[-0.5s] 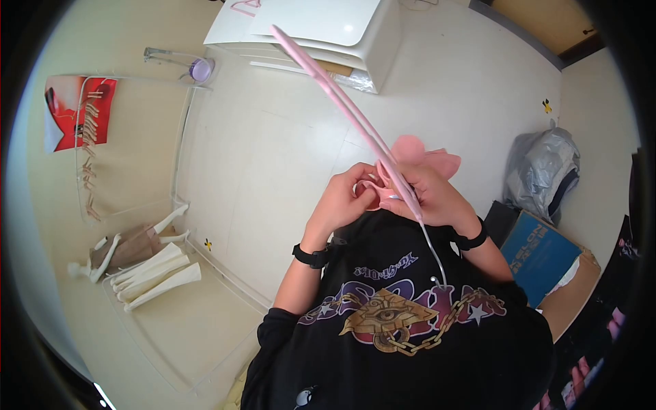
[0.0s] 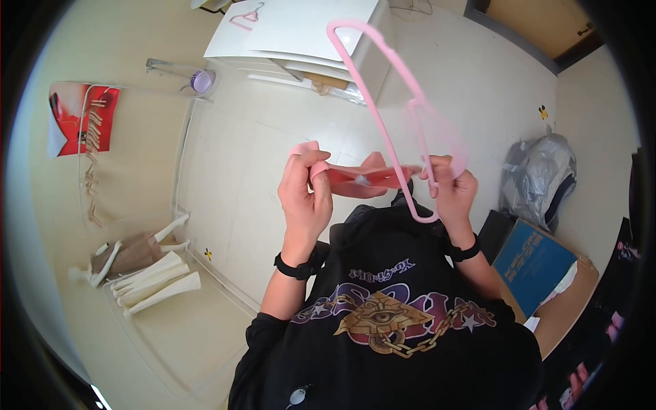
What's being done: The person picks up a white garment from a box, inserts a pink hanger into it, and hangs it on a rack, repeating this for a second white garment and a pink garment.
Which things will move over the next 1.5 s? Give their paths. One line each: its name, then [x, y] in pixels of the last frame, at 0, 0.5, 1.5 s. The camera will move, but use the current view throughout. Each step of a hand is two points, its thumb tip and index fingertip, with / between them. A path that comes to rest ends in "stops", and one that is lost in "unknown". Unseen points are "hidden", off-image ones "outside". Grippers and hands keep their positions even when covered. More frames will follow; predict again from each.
pink plastic hanger: [402, 118] [489, 116] [330, 160]
pink garment: [359, 177] [348, 163] [320, 174]
left hand: [317, 164]/[323, 157] [328, 158]/[331, 150] [280, 165]/[284, 161]
right hand: [432, 168]/[420, 165] [460, 158]/[435, 152] [383, 144]/[377, 151]

